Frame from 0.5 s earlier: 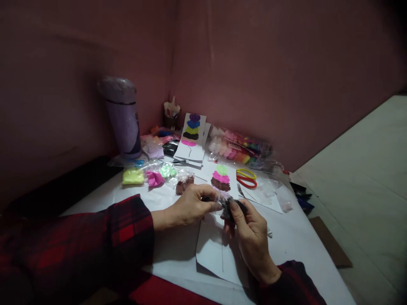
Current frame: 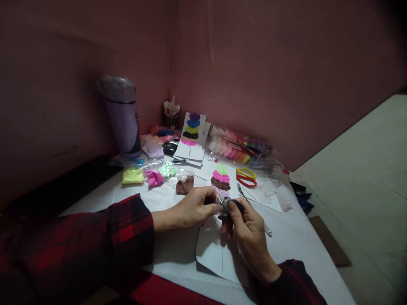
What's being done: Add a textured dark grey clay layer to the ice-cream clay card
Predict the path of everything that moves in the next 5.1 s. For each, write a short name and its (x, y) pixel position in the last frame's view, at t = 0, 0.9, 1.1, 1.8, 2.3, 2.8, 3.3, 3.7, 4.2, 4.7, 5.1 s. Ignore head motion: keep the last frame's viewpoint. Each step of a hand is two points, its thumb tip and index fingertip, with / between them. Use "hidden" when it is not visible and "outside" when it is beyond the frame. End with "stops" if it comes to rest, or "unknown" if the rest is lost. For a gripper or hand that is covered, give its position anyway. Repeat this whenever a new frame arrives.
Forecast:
dark grey clay in clear plastic packet: (232, 209) (231, 211) (234, 209) (234, 208) (237, 207) stops
small dark grey clay piece: hidden hidden hidden hidden (202, 190) (200, 189) (203, 189) (208, 183) (206, 190) stops
left hand: (223, 208)/(217, 207) (228, 210)/(218, 206) (225, 198)/(217, 198) (224, 207)/(219, 203) (214, 176)/(209, 186) (208, 182)/(213, 184) (209, 181)/(212, 186) (213, 184)/(215, 183) (215, 180)/(217, 184) (212, 191)/(218, 184) (213, 185)/(214, 182)
right hand: (228, 201)/(227, 214) (227, 203)/(226, 217) (231, 199)/(228, 214) (230, 202)/(228, 215) (237, 196)/(234, 208) stops

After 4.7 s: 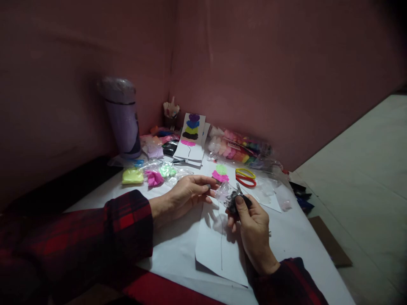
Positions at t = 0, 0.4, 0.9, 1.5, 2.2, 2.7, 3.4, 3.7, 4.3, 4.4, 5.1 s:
dark grey clay in clear plastic packet: (237, 202) (236, 203) (236, 203) (236, 204) (235, 203) (235, 204) (232, 207) (230, 207) stops
left hand: (211, 190)/(217, 184) (212, 185)/(213, 181) (209, 181)/(215, 185) (213, 180)/(207, 183) (209, 182)/(210, 183) (214, 188)/(211, 186) (222, 198)/(219, 199) (219, 203)/(220, 202) (224, 197)/(217, 207) (223, 200)/(224, 203) (225, 197)/(216, 206)
right hand: (237, 195)/(234, 208) (236, 195)/(234, 207) (235, 195)/(234, 207) (235, 196)/(234, 207) (235, 195)/(234, 207) (233, 195)/(232, 207) (228, 199)/(228, 210) (225, 199)/(227, 212) (223, 201)/(226, 215) stops

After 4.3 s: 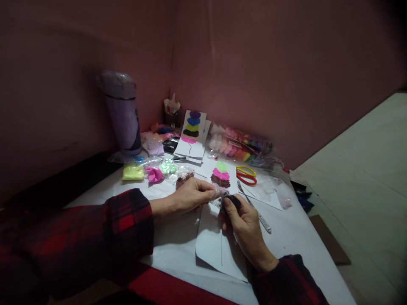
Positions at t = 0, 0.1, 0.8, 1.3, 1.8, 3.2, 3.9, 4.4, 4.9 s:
left hand: (225, 194)/(217, 204) (223, 197)/(224, 199) (226, 193)/(216, 203) (224, 192)/(215, 204) (227, 193)/(217, 203) (227, 194)/(221, 203) (228, 195)/(219, 204) stops
right hand: (224, 198)/(226, 211) (223, 198)/(225, 211) (222, 200)/(224, 214) (224, 199)/(222, 211) (222, 202)/(221, 213) (222, 202)/(221, 214) (221, 203)/(220, 214) stops

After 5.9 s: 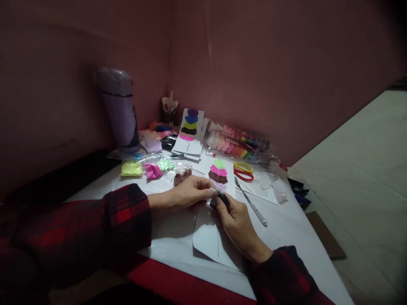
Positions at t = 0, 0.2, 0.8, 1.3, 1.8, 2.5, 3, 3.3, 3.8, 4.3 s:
dark grey clay in clear plastic packet: (220, 202) (220, 201) (222, 197) (223, 196) (224, 195) (225, 194) stops
left hand: (223, 192)/(213, 198) (222, 192)/(212, 198) (219, 187)/(214, 193) (219, 195)/(219, 193) (211, 189)/(217, 186) (214, 193)/(216, 192) (212, 195)/(219, 191) (207, 194)/(214, 194) (207, 195)/(218, 193) (208, 194)/(218, 192)
right hand: (215, 198)/(215, 209) (215, 198)/(214, 208) (219, 191)/(219, 204) (220, 189)/(219, 203) (223, 188)/(221, 201) (225, 188)/(223, 200) stops

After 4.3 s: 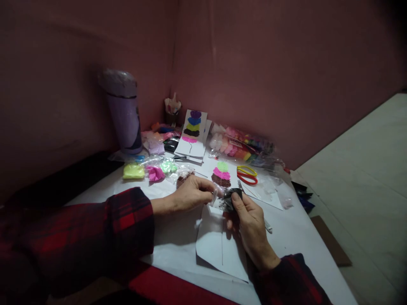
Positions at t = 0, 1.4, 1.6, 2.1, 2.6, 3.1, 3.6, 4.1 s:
dark grey clay in clear plastic packet: (232, 199) (230, 199) (230, 200) (230, 201) (229, 203) (228, 204) (227, 205) (226, 207)
left hand: (212, 199)/(223, 197) (223, 194)/(215, 200) (223, 199)/(216, 199) (224, 199)/(215, 201) (221, 202)/(213, 201) (226, 203)/(212, 203) stops
right hand: (232, 192)/(229, 204) (228, 194)/(229, 208) (227, 194)/(227, 208) (225, 196)/(227, 211) (223, 198)/(225, 213) (222, 200)/(225, 214) stops

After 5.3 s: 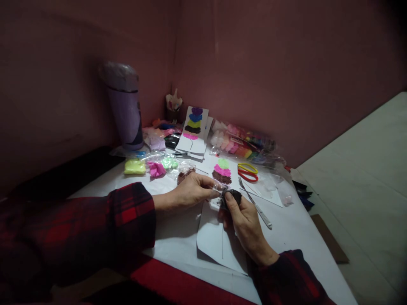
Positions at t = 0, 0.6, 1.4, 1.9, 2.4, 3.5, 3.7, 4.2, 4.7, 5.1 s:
left hand: (224, 195)/(221, 196) (226, 199)/(217, 197) (229, 195)/(220, 197) (232, 190)/(217, 196) (236, 196)/(215, 197) (230, 200)/(215, 202) (232, 201)/(214, 202) (228, 201)/(214, 202) (226, 201)/(214, 202) (223, 201)/(214, 202)
right hand: (225, 192)/(225, 209) (229, 190)/(227, 208) (233, 188)/(228, 206) (229, 190)/(227, 209) (230, 191)/(227, 208) (229, 192)/(228, 213) (229, 192)/(228, 211) (224, 194)/(226, 214) stops

